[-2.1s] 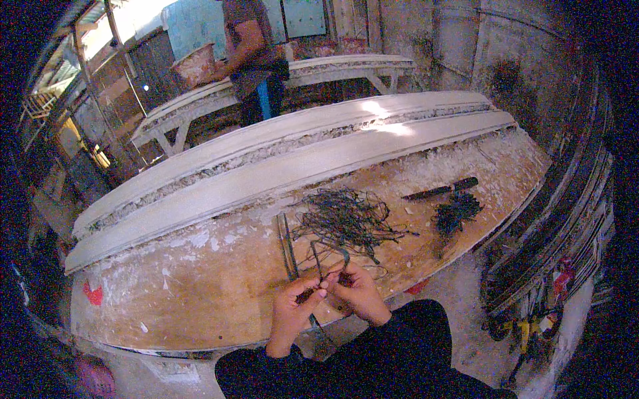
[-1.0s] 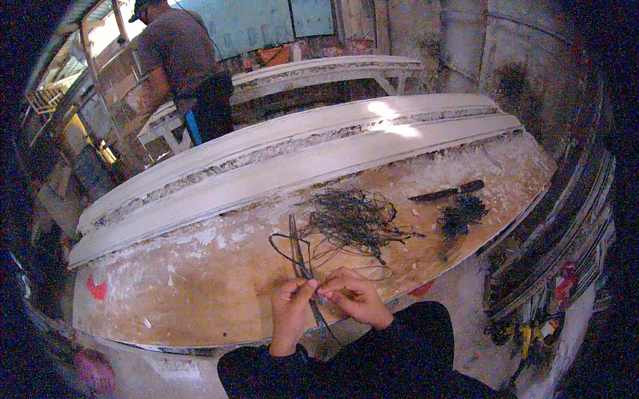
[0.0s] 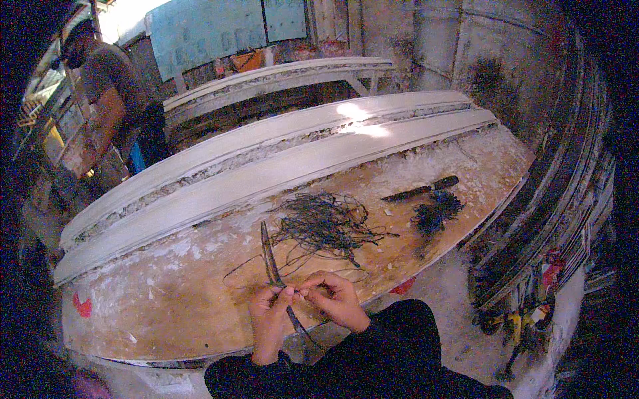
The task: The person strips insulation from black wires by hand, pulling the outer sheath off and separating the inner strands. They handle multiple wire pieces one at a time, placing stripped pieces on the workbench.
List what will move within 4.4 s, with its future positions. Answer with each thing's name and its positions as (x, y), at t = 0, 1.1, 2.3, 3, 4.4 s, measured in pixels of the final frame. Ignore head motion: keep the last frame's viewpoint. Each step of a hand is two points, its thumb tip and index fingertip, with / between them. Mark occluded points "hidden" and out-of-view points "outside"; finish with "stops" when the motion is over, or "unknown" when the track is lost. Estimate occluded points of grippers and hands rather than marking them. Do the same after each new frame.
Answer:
short black wire piece: (275, 281) (268, 278) (296, 279) (297, 292) (301, 287)
left hand: (290, 288)/(294, 290) (289, 291)/(287, 293) (295, 296)/(293, 291) (294, 299)/(294, 294) (303, 305)/(300, 297)
right hand: (306, 293)/(302, 289) (297, 296)/(298, 294) (305, 293)/(310, 293) (307, 307)/(302, 301) (307, 296)/(309, 295)

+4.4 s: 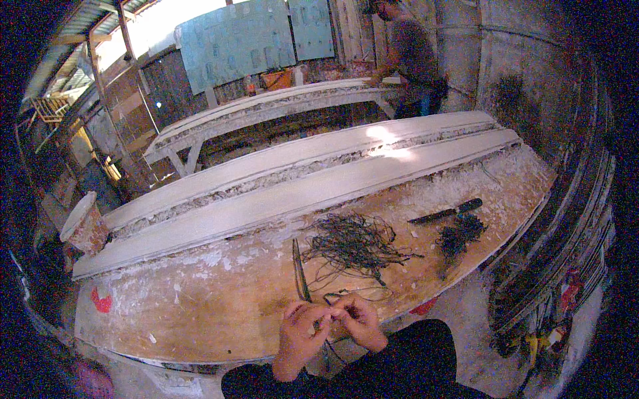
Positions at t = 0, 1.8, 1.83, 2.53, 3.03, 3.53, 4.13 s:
left hand: (329, 319)/(328, 311) (326, 313)/(317, 305) (326, 313)/(317, 304) (326, 311)/(323, 304) (323, 309)/(318, 304) (326, 309)/(322, 304) (327, 310)/(323, 299)

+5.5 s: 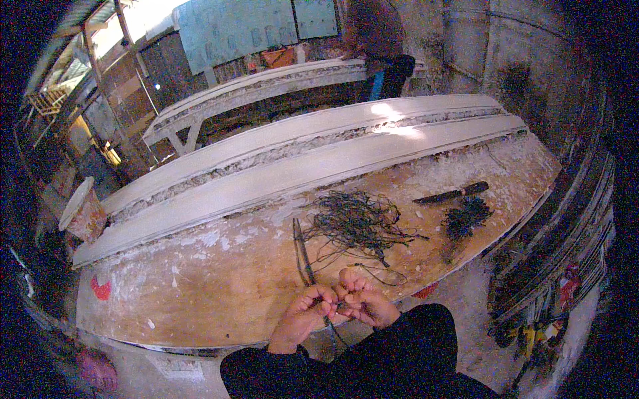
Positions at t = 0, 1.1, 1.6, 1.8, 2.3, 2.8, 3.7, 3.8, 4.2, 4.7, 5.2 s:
short black wire piece: (336, 303) (332, 306) (329, 292) (331, 284) (332, 283) (305, 283) (317, 282) (323, 281) (357, 295) (294, 295) (295, 312)
left hand: (330, 305)/(331, 300) (329, 308)/(326, 300) (322, 302)/(320, 287) (319, 296)/(315, 287) (313, 291)/(309, 288) (276, 279)/(270, 279) (305, 289)/(304, 287) (311, 293)/(311, 290) (347, 329)/(345, 323) (274, 281)/(267, 281) (284, 286)/(286, 282)
right hand: (347, 296)/(352, 288) (338, 307)/(350, 297) (362, 274)/(356, 266) (364, 269)/(354, 256) (336, 285)/(336, 266) (344, 303)/(338, 279) (330, 300)/(335, 282) (336, 293)/(342, 270) (361, 266)/(356, 253) (327, 318)/(324, 310) (311, 349)/(303, 345)

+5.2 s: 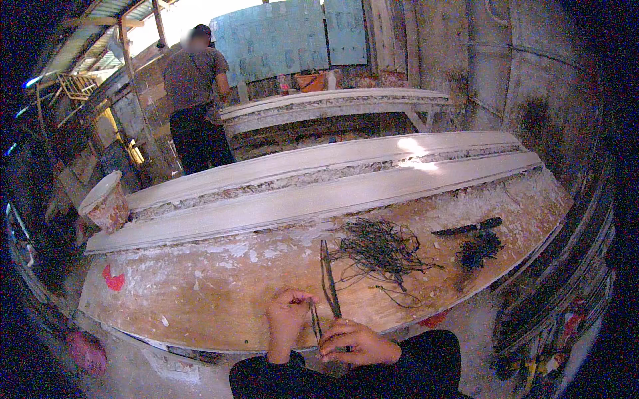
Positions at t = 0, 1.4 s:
short black wire piece: (316, 324) (302, 318)
left hand: (308, 300)/(310, 296) (289, 293)/(286, 293)

